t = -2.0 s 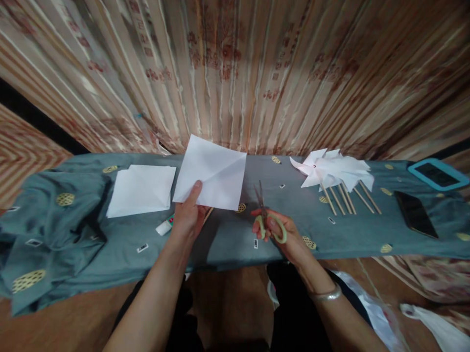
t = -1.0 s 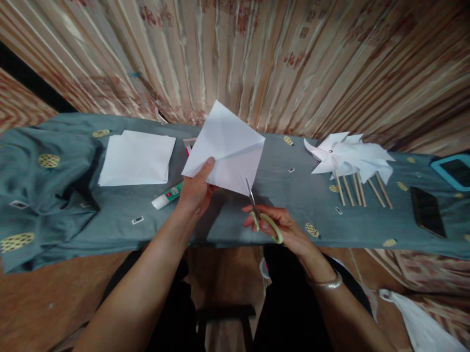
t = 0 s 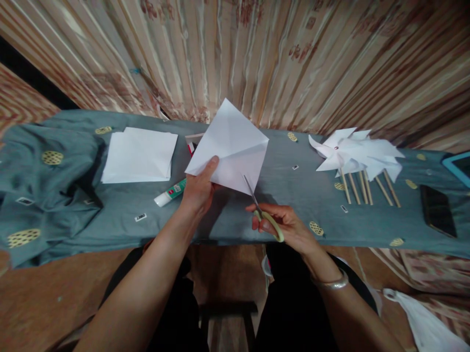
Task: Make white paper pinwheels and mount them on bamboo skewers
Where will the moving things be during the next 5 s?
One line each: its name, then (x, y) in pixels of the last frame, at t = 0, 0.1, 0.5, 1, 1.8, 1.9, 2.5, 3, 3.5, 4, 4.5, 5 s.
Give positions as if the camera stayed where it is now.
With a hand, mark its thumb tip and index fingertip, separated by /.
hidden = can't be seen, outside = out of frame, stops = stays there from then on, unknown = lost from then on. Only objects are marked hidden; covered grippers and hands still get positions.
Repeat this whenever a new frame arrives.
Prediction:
creased white paper square: (230, 152) (230, 151) (228, 150) (228, 151) (232, 156) (232, 156) (234, 158) (235, 160) (235, 160) (237, 161) stops
left hand: (218, 157)/(213, 149) (218, 158)/(213, 149) (217, 156)/(209, 146) (215, 157)/(211, 149) (219, 162)/(217, 153) (220, 162)/(216, 153) (221, 164)/(217, 154) (223, 164)/(219, 156) (222, 165)/(219, 157) (225, 166)/(221, 159) stops
right hand: (258, 225)/(246, 213) (257, 224)/(246, 213) (254, 225)/(247, 212) (253, 226)/(247, 213) (252, 222)/(245, 211) (251, 222)/(246, 211) (251, 221)/(245, 211) (249, 219)/(245, 209) stops

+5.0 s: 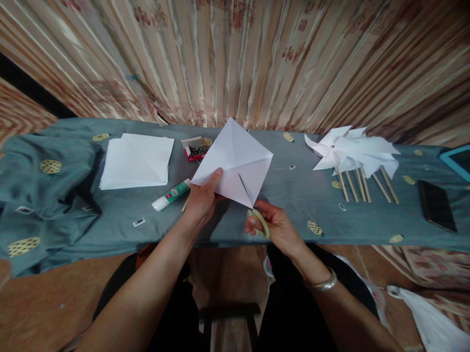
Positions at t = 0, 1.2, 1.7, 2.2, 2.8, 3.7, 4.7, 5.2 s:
creased white paper square: (234, 165) (223, 159) (232, 166) (236, 169) (233, 167) (236, 170) stops
scissors with pale green handles: (253, 208) (277, 216) (261, 215) (256, 211) stops
left hand: (221, 170)/(217, 161) (210, 162)/(207, 158) (219, 169)/(217, 161) (223, 172)/(217, 162) (221, 171)/(217, 164) (223, 173)/(219, 164) stops
right hand: (247, 219)/(246, 215) (287, 222)/(260, 223) (267, 218)/(248, 224) (256, 214)/(246, 220) (254, 216)/(244, 220) (256, 214)/(245, 220) (262, 213)/(246, 221) (255, 214)/(251, 226)

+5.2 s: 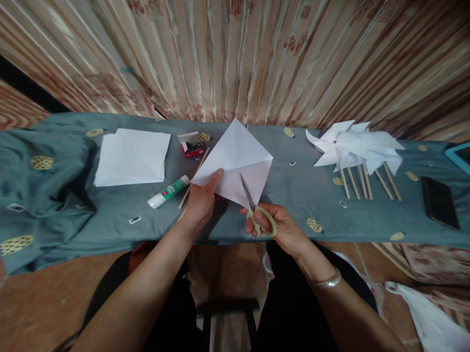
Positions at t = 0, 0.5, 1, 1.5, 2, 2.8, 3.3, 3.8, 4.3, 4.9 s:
creased white paper square: (235, 166) (235, 166) (235, 166) (235, 166) (232, 164) (224, 157) (228, 161) (230, 165) (231, 165) (232, 169)
scissors with pale green handles: (254, 209) (254, 210) (254, 209) (254, 209) (254, 209) (260, 213) (263, 211) (257, 210) (260, 212) (269, 213)
left hand: (224, 170)/(218, 160) (222, 170)/(217, 160) (223, 169)/(219, 162) (223, 170)/(218, 161) (220, 168)/(217, 160) (213, 163)/(208, 155) (215, 164)/(211, 156) (218, 171)/(218, 163) stops
right hand: (252, 212)/(249, 224) (253, 213)/(249, 225) (252, 213)/(240, 216) (252, 212)/(241, 215) (254, 212)/(240, 218) (265, 220)/(247, 223) (270, 215)/(251, 220) (259, 214)/(247, 219) (261, 216)/(250, 220) (273, 220)/(258, 223)

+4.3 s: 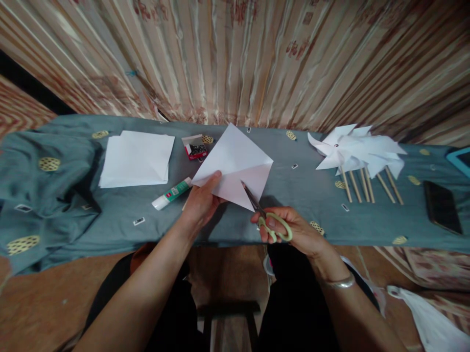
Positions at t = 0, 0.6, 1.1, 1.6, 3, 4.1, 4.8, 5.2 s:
creased white paper square: (234, 168) (236, 172) (241, 172) (240, 171) (240, 170) (252, 195) (261, 163) (237, 168)
scissors with pale green handles: (264, 215) (272, 216) (269, 218) (264, 217) (260, 216) (302, 183) (300, 168) (277, 180)
left hand: (221, 173)/(221, 163) (224, 175)/(223, 163) (225, 174)/(226, 166) (225, 175)/(232, 166) (226, 176)/(230, 165) (240, 193)/(239, 189) (259, 212)/(252, 185) (242, 185)/(232, 170)
right hand: (264, 219)/(253, 223) (277, 223)/(261, 226) (276, 224)/(258, 228) (265, 221)/(251, 225) (259, 221)/(249, 223) (282, 199)/(289, 178) (278, 175)/(288, 175) (259, 183)/(264, 181)

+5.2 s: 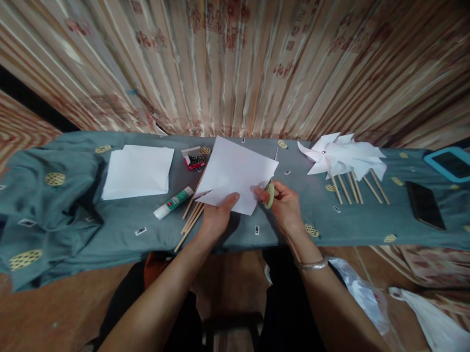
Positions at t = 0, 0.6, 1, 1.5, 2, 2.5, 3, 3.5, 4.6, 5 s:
creased white paper square: (234, 176) (210, 159) (218, 163) stops
scissors with pale green handles: (271, 186) (246, 224) (247, 222) (246, 222) (245, 222) stops
left hand: (239, 192)/(229, 179) (218, 176)/(208, 164) (224, 179)/(215, 166) (222, 180)/(217, 176) (224, 181)/(217, 174) (222, 183)/(216, 174) (228, 192)/(225, 192) stops
right hand: (254, 189)/(260, 187) (238, 242)/(239, 230) (239, 234)/(240, 229) (238, 233)/(237, 230) (237, 233)/(237, 231) (237, 232)/(236, 229) (238, 229)/(237, 227) (237, 232)/(235, 227) stops

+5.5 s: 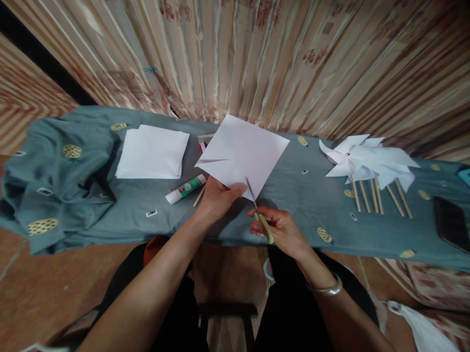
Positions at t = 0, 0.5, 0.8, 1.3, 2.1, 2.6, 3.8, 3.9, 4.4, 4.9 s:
creased white paper square: (242, 156) (246, 160) (247, 161) (250, 163) (251, 167) (253, 168) (231, 159) (236, 167) (264, 198) (270, 172)
scissors with pale green handles: (258, 212) (260, 212) (259, 210) (261, 210) (262, 211) (263, 211) (287, 228) (309, 211) (307, 195) (311, 189)
left hand: (247, 187)/(242, 182) (250, 189)/(244, 183) (252, 191)/(246, 183) (255, 194)/(248, 189) (257, 196)/(248, 187) (259, 198)/(251, 196) (230, 168)/(231, 167) (233, 173)/(234, 171) (249, 201)/(249, 206) (269, 196)/(265, 183)
right hand: (247, 229)/(248, 218) (248, 227)/(249, 216) (249, 224)/(250, 215) (249, 226)/(249, 215) (249, 226)/(250, 215) (250, 224)/(249, 215) (291, 238)/(274, 233) (314, 218)/(289, 213) (292, 204)/(291, 195) (290, 194)/(293, 189)

